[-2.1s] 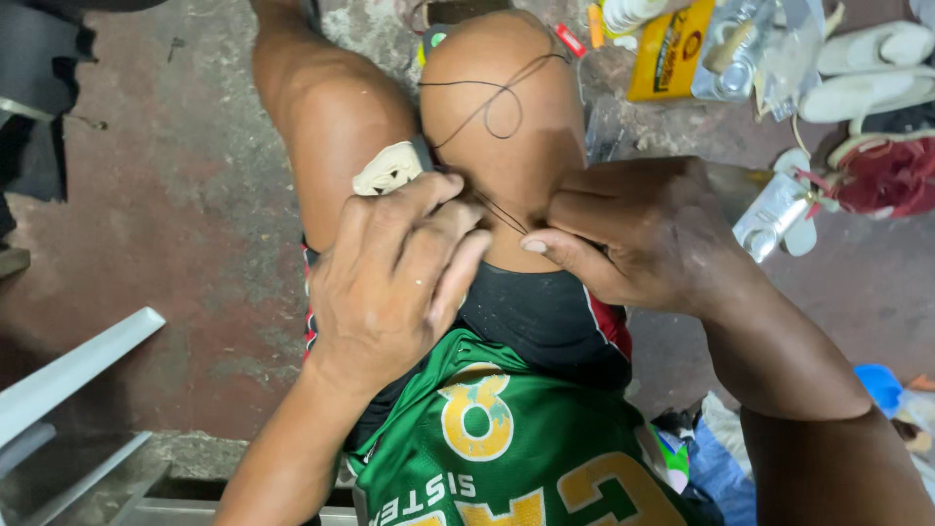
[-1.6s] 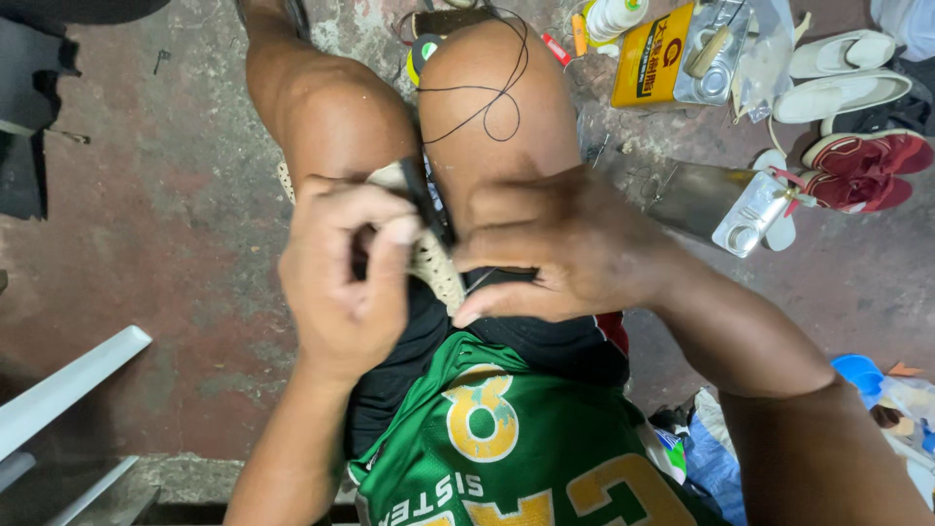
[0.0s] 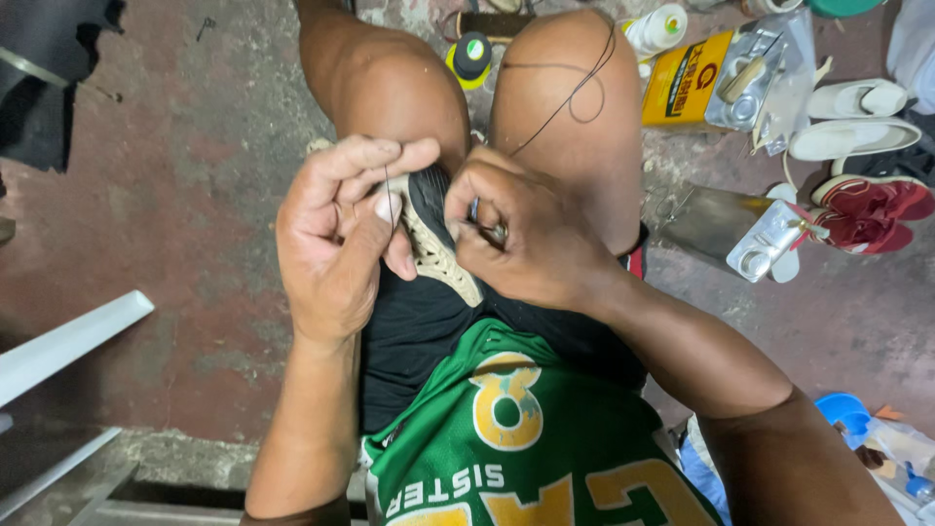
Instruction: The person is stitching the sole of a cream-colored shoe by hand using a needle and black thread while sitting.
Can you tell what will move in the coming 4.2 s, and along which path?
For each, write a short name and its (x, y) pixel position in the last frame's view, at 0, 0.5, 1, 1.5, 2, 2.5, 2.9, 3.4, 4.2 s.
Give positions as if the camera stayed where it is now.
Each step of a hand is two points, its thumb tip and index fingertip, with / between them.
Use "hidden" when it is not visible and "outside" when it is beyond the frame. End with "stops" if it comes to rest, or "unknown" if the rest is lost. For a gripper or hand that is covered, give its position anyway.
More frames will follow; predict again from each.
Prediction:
cream cutout shoe with black sole: (434, 237) (488, 258) (517, 252) (548, 245) (456, 228) (485, 210) (505, 285) (502, 289) (501, 277)
stitching awl with wooden handle: (494, 234) hidden hidden hidden (582, 236) (559, 181) (594, 224) (614, 246) (589, 233)
black thread: (581, 91) (585, 106) (573, 212) (587, 262) (560, 228) (535, 156) (576, 220) (597, 232) (565, 225)
left hand: (388, 199)/(383, 152) (527, 299)/(493, 179) (579, 338)/(556, 191) (605, 308)/(578, 160) (449, 257)/(440, 233) (489, 228)/(483, 203) (506, 278)/(503, 241) (389, 239)/(406, 241) (280, 273)/(251, 323)
right hand: (465, 235)/(470, 222) (543, 263)/(552, 260) (906, 60)/(921, 58) (595, 284)/(578, 214) (541, 275)/(533, 174) (526, 221)/(487, 106) (536, 276)/(533, 190) (549, 275)/(557, 206) (515, 267)/(516, 206)

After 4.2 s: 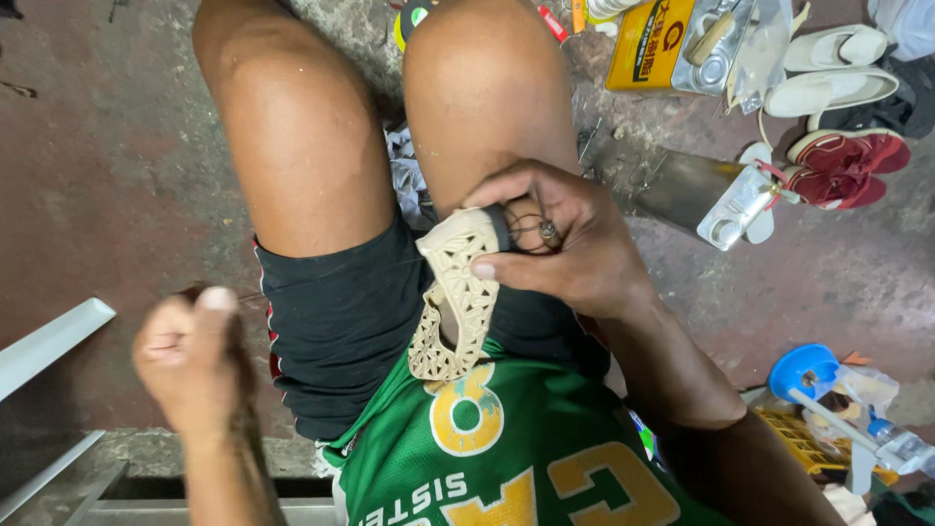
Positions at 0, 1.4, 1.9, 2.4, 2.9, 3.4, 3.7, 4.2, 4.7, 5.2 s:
stitching awl with wooden handle: (546, 234) (620, 256) (625, 227) (532, 242) (526, 232) (533, 229) (545, 225) (552, 228) (605, 225) (578, 164)
black thread: (526, 222) (543, 214) (536, 223) (551, 142) (556, 147) (554, 139) (551, 139) (554, 140) (524, 230) (535, 152)
left hand: (232, 301)/(208, 355) (438, 248)/(412, 273) (436, 255)/(415, 275) (453, 261)/(424, 278) (409, 253)/(370, 303) (416, 274)/(422, 261) (444, 274)/(435, 248) (453, 248)/(412, 269) (452, 248)/(412, 268) (465, 255)/(407, 277)
right hand: (472, 276)/(466, 213) (572, 297)/(567, 162) (582, 234)/(583, 221) (502, 288)/(479, 194) (488, 280)/(473, 207) (496, 279)/(465, 199) (502, 273)/(466, 177) (503, 264)/(487, 180) (560, 238)/(565, 229) (561, 195)/(559, 224)

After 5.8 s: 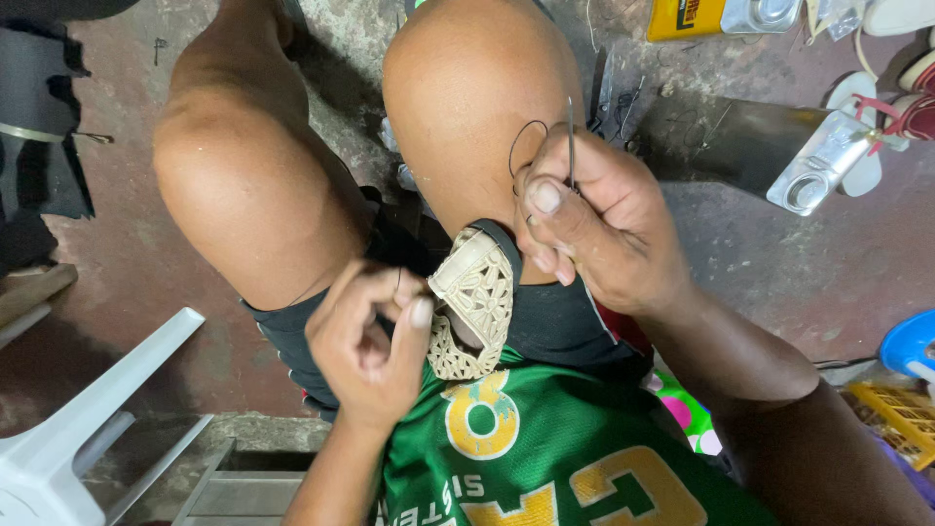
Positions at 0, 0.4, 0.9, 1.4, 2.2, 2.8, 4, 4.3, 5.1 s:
cream cutout shoe with black sole: (473, 300) (465, 268) (434, 270) (426, 269) (445, 236) (467, 246) stops
stitching awl with wooden handle: (571, 158) (572, 172) (682, 226) (521, 291) (559, 271) (587, 255) (527, 252) stops
black thread: (523, 146) (541, 136) (588, 241) (652, 215) (608, 184) (570, 191) (553, 198) (549, 194) (519, 276)
left hand: (423, 295)/(414, 286) (492, 270)/(473, 257) (359, 257)/(401, 208) (371, 253)/(409, 206) (467, 258)/(465, 219) (489, 284)/(477, 251) (483, 270)/(474, 248) (489, 279)/(472, 253) (485, 275)/(476, 236)
right hand: (541, 187)/(556, 222) (544, 194)/(547, 222) (641, 210)/(627, 175) (469, 275)/(429, 244) (530, 260)/(498, 231) (553, 253)/(535, 238) (553, 255)/(525, 238) (565, 261)/(527, 247) (531, 247)/(533, 240)

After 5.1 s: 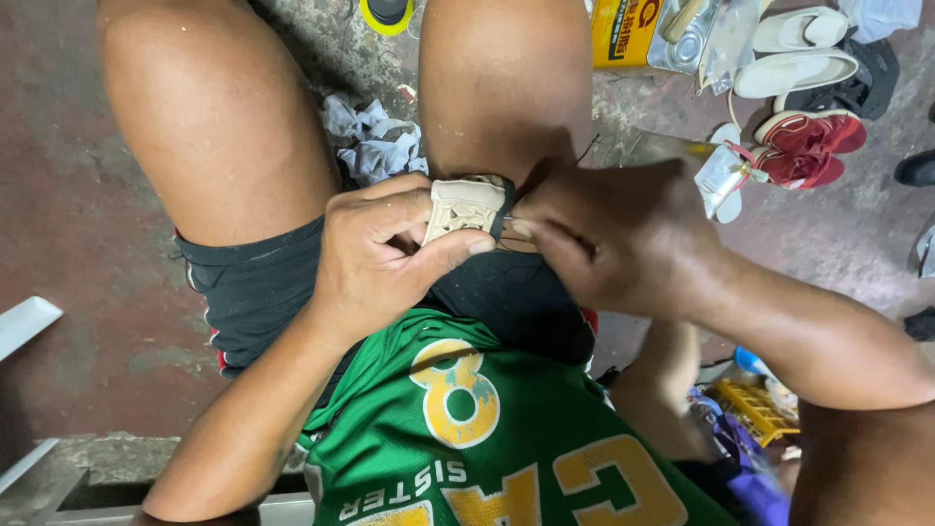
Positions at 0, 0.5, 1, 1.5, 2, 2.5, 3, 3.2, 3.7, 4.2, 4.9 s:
cream cutout shoe with black sole: (467, 212) (451, 224) (471, 229) (480, 230) (504, 226) (506, 224) (491, 228) (500, 223) (501, 218) (510, 221) (492, 218)
stitching awl with wooden handle: (523, 226) (598, 215) (632, 202) (643, 201) hidden hidden hidden hidden hidden (665, 181) (635, 190)
black thread: (519, 245) (323, 235) (173, 144) (191, 236) (219, 224) (229, 222) (211, 236) (200, 241) (193, 240) (216, 230) (236, 223)
left hand: (483, 243)/(479, 203) (224, 236)/(250, 249) outside outside (459, 242)/(440, 206) (437, 234)/(433, 225) (397, 286)/(374, 227) (351, 287)/(337, 280) (162, 267)/(94, 238) (383, 276)/(386, 271) (439, 283)/(408, 218)
right hand: (531, 219)/(535, 211) (555, 216)/(556, 209) (591, 209)/(592, 207) (599, 207)/(605, 208) (604, 200)/(612, 204) (610, 197)/(616, 202) (619, 192)/(622, 192) (618, 191)/(622, 190) (620, 188)/(625, 189) (630, 184)/(628, 184) (594, 198)/(594, 196)

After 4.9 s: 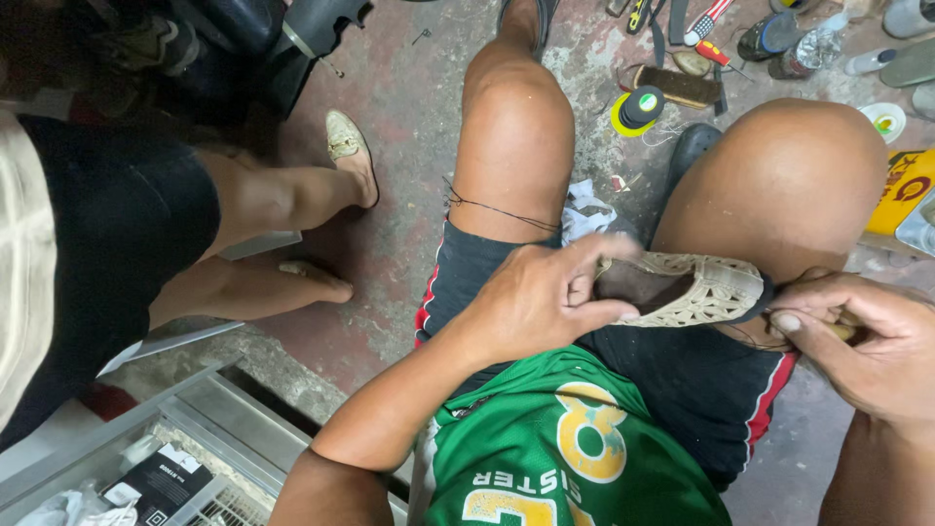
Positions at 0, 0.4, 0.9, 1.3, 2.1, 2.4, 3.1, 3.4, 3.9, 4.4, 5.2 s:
cream cutout shoe with black sole: (679, 291) (648, 291) (668, 287) (656, 284) (638, 284) (636, 283) (640, 275) (639, 279) (637, 275) (655, 279) (657, 249)
stitching awl with wooden handle: (833, 327) (796, 329) (788, 325) (754, 321) (760, 329) (693, 306) (696, 296) (712, 301) (735, 310) (786, 314) (709, 302)
black thread: (494, 209) (520, 204) (518, 210) (499, 213) (498, 211) (495, 212) (504, 212) (501, 213) (700, 296) (711, 292) (741, 263)
left hand: (620, 320)/(619, 258) (552, 273)/(560, 277) (629, 286)/(648, 274) (627, 281)/(643, 275) (630, 286)/(642, 285) (629, 288)/(639, 289) (634, 271)/(641, 267) (628, 276)/(637, 273) (617, 274)/(626, 261) (680, 294)/(701, 242) (664, 289)/(662, 278)
right hand: (781, 318)/(782, 315) (758, 326)/(760, 312) (748, 313)/(740, 299) (748, 317)/(729, 302) (716, 312)/(712, 303) (710, 312)/(706, 307) (688, 313)/(714, 297) (677, 310)/(721, 307) (703, 315)/(753, 315) (756, 301)/(806, 321) (675, 319)/(713, 311)

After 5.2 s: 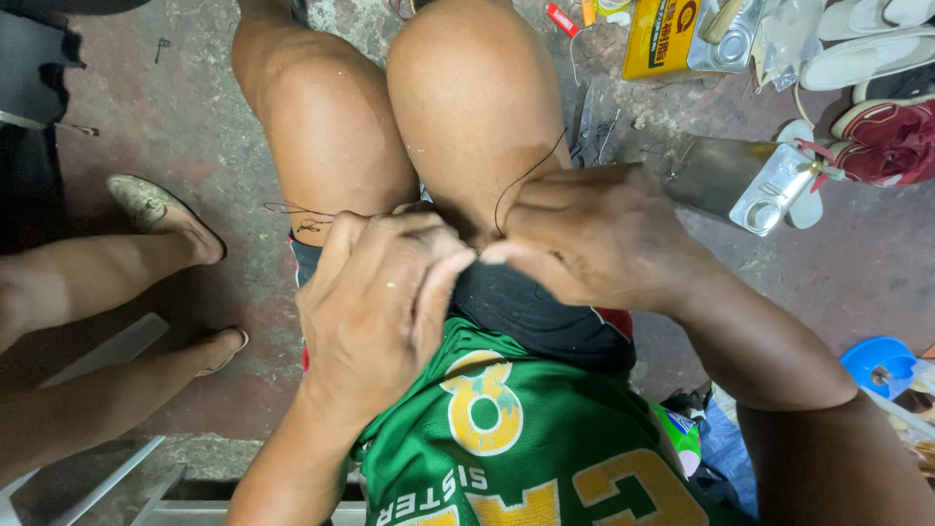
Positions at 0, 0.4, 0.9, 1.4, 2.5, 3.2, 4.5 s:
cream cutout shoe with black sole: (424, 219) (392, 249) (390, 255) hidden (414, 257) (468, 236) (405, 228)
stitching awl with wooden handle: (512, 240) (467, 256) (480, 273) (484, 284) hidden (563, 230) (483, 216)
black thread: (514, 190) (533, 164) (530, 178) (523, 173) (495, 188) (280, 255) (462, 212)
left hand: (456, 253)/(440, 248) (311, 232)/(286, 187) (325, 237)/(314, 185) (470, 325)/(419, 190) (474, 310)/(406, 181) (394, 297)/(367, 220) (374, 259)/(355, 260)
right hand: (487, 273)/(519, 246) (435, 260)/(418, 223) (458, 299)/(456, 289) (453, 284)/(458, 272) (492, 284)/(455, 226) (515, 250)/(498, 181) (437, 246)/(415, 180)

